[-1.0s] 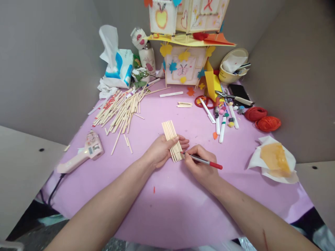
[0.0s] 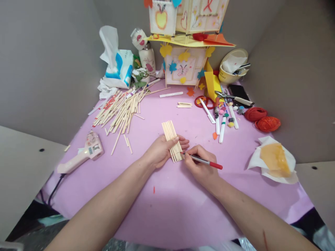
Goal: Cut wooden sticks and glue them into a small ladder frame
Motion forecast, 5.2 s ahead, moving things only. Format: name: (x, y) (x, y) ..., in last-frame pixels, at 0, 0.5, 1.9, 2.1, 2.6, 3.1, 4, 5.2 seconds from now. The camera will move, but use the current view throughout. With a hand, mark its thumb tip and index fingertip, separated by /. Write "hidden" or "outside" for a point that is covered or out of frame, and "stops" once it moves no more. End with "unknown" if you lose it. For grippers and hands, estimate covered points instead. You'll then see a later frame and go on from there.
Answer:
marker pen with red cap: (203, 160) (203, 160) (206, 160) (206, 159) (206, 160) (206, 159) (210, 155) (201, 155)
right hand: (187, 156)/(188, 159) (188, 155)/(189, 158) (190, 154)/(192, 159) (190, 154)/(192, 158) (189, 155)/(191, 158) (190, 154)/(192, 158) (198, 146)/(194, 144) (188, 152)/(194, 153)

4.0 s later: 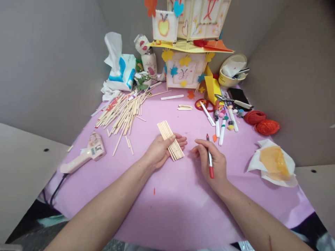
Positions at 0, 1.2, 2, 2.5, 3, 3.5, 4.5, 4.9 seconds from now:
marker pen with red cap: (210, 157) (201, 157) (200, 156) (206, 158) (208, 161) (202, 162) (198, 164) (199, 164)
left hand: (177, 137)/(181, 137) (179, 136)/(183, 137) (181, 137)/(184, 137) (179, 137)/(182, 136) (179, 136)/(183, 136) (182, 138)/(188, 138) stops
right hand: (197, 148)/(194, 146) (188, 154)/(194, 155) (188, 154)/(193, 154) (196, 151)/(193, 143) (194, 155)/(190, 154) (189, 155)/(187, 152) stops

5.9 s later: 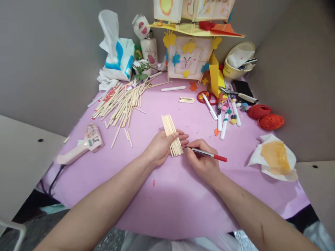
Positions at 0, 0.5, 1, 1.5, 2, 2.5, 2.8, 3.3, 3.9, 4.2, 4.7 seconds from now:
bundle of wooden sticks: (172, 135) (172, 136) (172, 135) (172, 135) (172, 136) (172, 135) (172, 136) (172, 135) (173, 125) (175, 127) (177, 131)
marker pen with red cap: (207, 153) (205, 153) (206, 153) (206, 152) (206, 153) (206, 153) (207, 153) (207, 152) (211, 134) (211, 141) hidden
left hand: (180, 134)/(183, 133) (180, 134)/(183, 134) (180, 134)/(183, 134) (180, 134)/(183, 134) (180, 134)/(183, 134) (180, 134)/(183, 134) (181, 135)/(183, 134) (181, 134)/(183, 134) (184, 128)/(189, 128) stops
right hand: (188, 150)/(188, 150) (188, 150)/(188, 151) (188, 149)/(189, 150) (189, 150)/(189, 150) (188, 149)/(188, 150) (189, 149)/(189, 150) (189, 149)/(189, 150) (189, 148)/(189, 149) (215, 130)/(204, 120) (198, 129)/(194, 108) (168, 130)/(159, 132)

